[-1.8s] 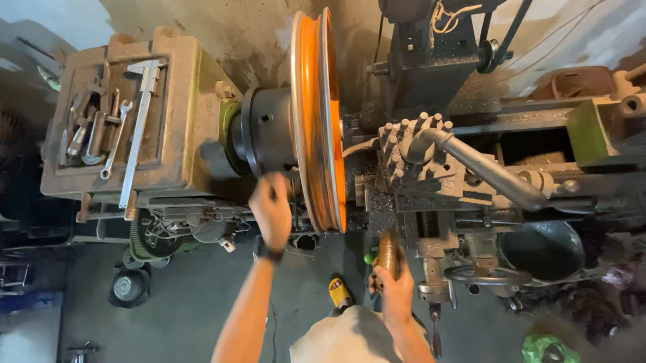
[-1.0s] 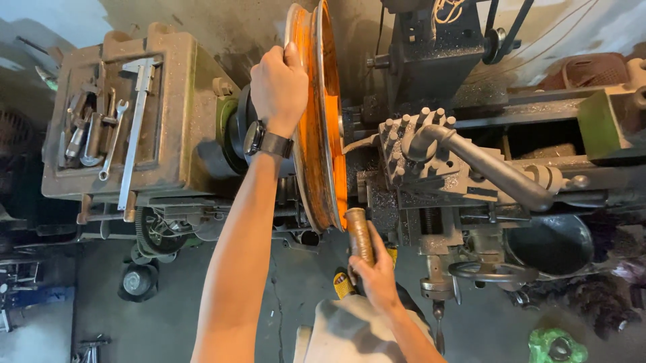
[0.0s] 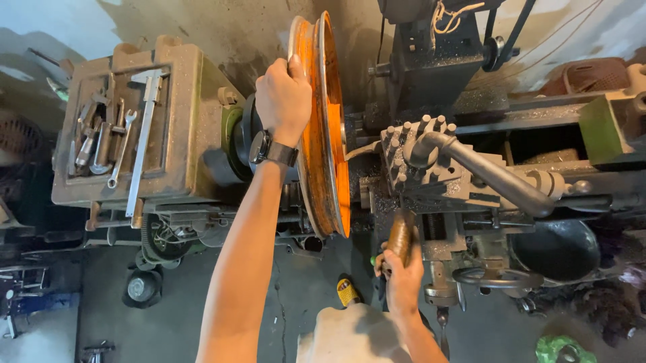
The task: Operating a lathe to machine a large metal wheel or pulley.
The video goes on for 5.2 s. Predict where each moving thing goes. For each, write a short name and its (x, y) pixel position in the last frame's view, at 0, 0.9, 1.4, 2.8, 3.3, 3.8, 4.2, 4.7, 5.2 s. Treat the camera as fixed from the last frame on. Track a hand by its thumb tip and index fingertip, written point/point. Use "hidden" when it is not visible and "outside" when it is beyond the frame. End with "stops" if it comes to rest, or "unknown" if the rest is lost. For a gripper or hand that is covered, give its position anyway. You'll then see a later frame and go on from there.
orange spoked wheel rim: (321, 125) (323, 121) (320, 122) (319, 118) (319, 117) (320, 117) (323, 119) (325, 123) (330, 113)
short thick brass bar: (400, 240) (391, 253) (379, 252) (384, 236) (397, 232) (389, 252) (399, 245) (391, 254) (389, 255)
left hand: (296, 54)/(292, 76) (318, 269)/(314, 268) (290, 15)/(292, 49) (303, 146)/(302, 162) (304, 143)/(300, 161) (302, 100)/(304, 117) (318, 258)/(313, 249) (302, 14)/(305, 58) (330, 220)/(326, 213)
right hand: (387, 252)/(408, 225) (381, 264)/(396, 239) (369, 271)/(385, 238) (373, 249)/(388, 222) (387, 244)/(398, 223) (379, 263)/(386, 241) (388, 258)/(406, 232) (381, 267)/(393, 241) (379, 269)/(388, 245)

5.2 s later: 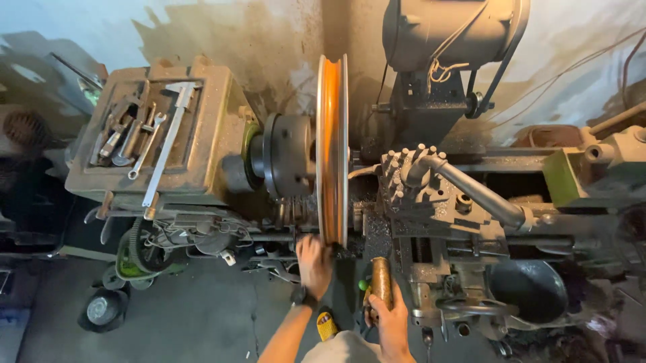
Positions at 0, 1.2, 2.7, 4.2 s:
orange spoked wheel rim: (333, 153) (332, 151) (348, 162) (348, 162)
short thick brass bar: (381, 284) (381, 282) (385, 289) (353, 329)
left hand: (326, 248)/(323, 241) (319, 266)/(317, 247) (298, 147)/(294, 140) (361, 320)/(359, 324)
right hand: (371, 296)/(380, 276) (372, 294)/(387, 275) (373, 301)/(386, 278) (378, 349)/(384, 340)

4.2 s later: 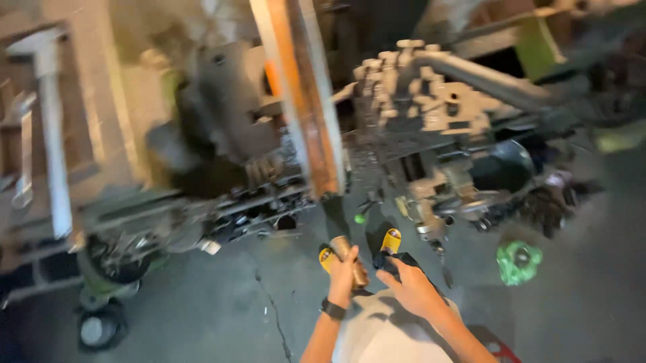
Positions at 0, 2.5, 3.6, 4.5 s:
short thick brass bar: (348, 260) (236, 258) hidden hidden
small cross-slide crank with dial: (432, 232) (432, 232) (432, 232) (391, 240)
large metal carriage handwheel: (474, 207) (474, 207) (474, 207) (451, 199)
left hand: (354, 250)/(353, 253) (237, 245)/(243, 253) (237, 237)/(256, 237) (416, 249)/(386, 249)
right hand: (380, 275)/(382, 263) (542, 164)/(535, 162) (406, 222)/(403, 212) (458, 200)/(455, 200)

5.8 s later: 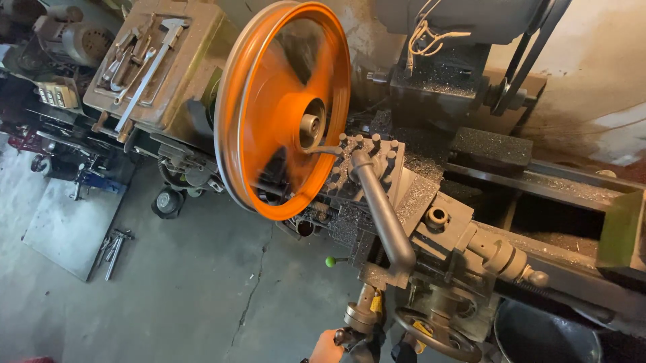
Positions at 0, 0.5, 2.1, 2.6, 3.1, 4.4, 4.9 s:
small cross-slide crank with dial: (357, 326) (356, 329) hidden (343, 338) (342, 335) (342, 317) (339, 316)
large metal carriage handwheel: (437, 334) (437, 334) (437, 334) hidden hidden (420, 323) (418, 325)
left hand: (339, 347)/(353, 332) (353, 340)/(351, 334) unknown

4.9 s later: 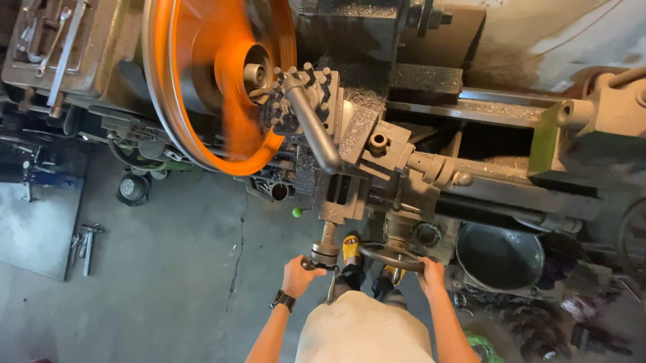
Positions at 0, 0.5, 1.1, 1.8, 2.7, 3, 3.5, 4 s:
left hand: (324, 271)/(308, 268) (321, 272)/(314, 256) (322, 270)/(312, 259) (331, 262)/(335, 262) (329, 262)/(323, 254) (328, 263)/(324, 255) (339, 258)/(320, 256) (339, 260)/(322, 252)
right hand: (421, 256)/(422, 258) (417, 269)/(427, 263) (394, 269)/(411, 268) (384, 253)/(409, 258) (420, 255)/(417, 255) (419, 254)/(413, 253) (418, 263)/(418, 260) (392, 266)/(412, 263)

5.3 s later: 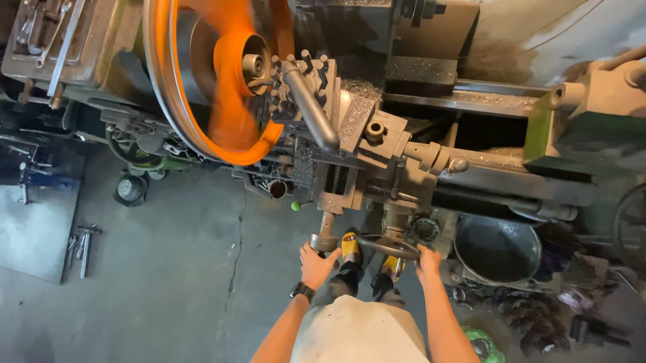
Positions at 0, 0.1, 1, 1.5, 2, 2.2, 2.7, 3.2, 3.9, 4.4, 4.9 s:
left hand: (338, 251)/(307, 242) (337, 256)/(308, 239) (340, 266)/(309, 242) (342, 268)/(316, 242) (342, 269)/(319, 246) (341, 269)/(319, 247) (341, 268)/(309, 246) (339, 270)/(308, 248) (345, 266)/(311, 248) (332, 263)/(309, 246) (328, 264)/(317, 253)
right hand: (420, 243)/(426, 246) (420, 244)/(423, 247) (413, 256)/(416, 251) (389, 253)/(413, 253) (366, 247)/(389, 251) (368, 244)/(391, 250) (416, 243)/(421, 244) (419, 247)/(417, 248) (406, 258)/(415, 253) (378, 254)/(404, 253) (363, 249)/(387, 253)

